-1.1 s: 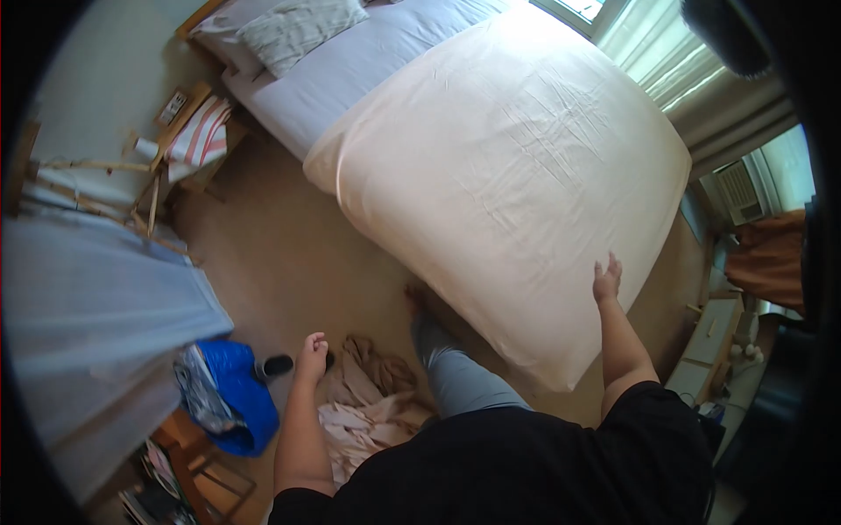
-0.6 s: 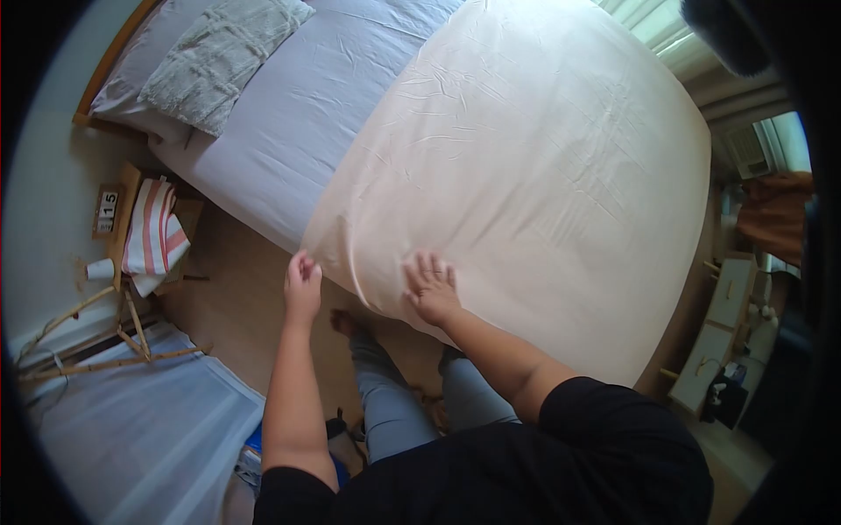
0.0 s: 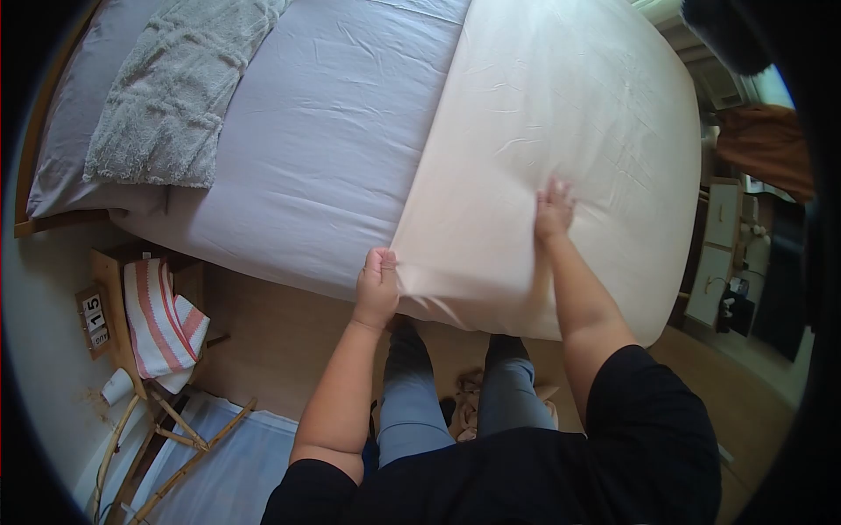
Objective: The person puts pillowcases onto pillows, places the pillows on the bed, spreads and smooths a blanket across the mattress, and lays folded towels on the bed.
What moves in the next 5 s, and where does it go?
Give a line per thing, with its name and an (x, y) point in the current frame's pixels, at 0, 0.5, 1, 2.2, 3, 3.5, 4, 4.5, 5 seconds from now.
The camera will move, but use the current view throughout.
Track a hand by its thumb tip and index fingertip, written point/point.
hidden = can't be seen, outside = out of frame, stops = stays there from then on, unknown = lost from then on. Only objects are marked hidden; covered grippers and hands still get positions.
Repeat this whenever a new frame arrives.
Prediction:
pale peach blanket: (552, 171) (547, 195) (542, 207) (571, 131) stops
white towel with coral stripes: (163, 322) (163, 322) (163, 322) (163, 322) (172, 316) (162, 361) (567, 283) (450, 237) (450, 237)
left hand: (392, 253)/(394, 260) (376, 321)/(367, 315) (363, 312)/(352, 311) (241, 414)/(250, 401) (152, 358)/(155, 363) (133, 406)/(133, 382) outside/(439, 510) (167, 305)/(148, 298) (151, 312)/(144, 301)
right hand: (539, 193)/(552, 177) (362, 293)/(348, 267) (450, 307)/(447, 281) (426, 380)/(414, 363) (254, 396)/(262, 385) (313, 393)/(319, 374) (608, 389)/(539, 362) (322, 388)/(333, 375) (305, 401)/(314, 393)

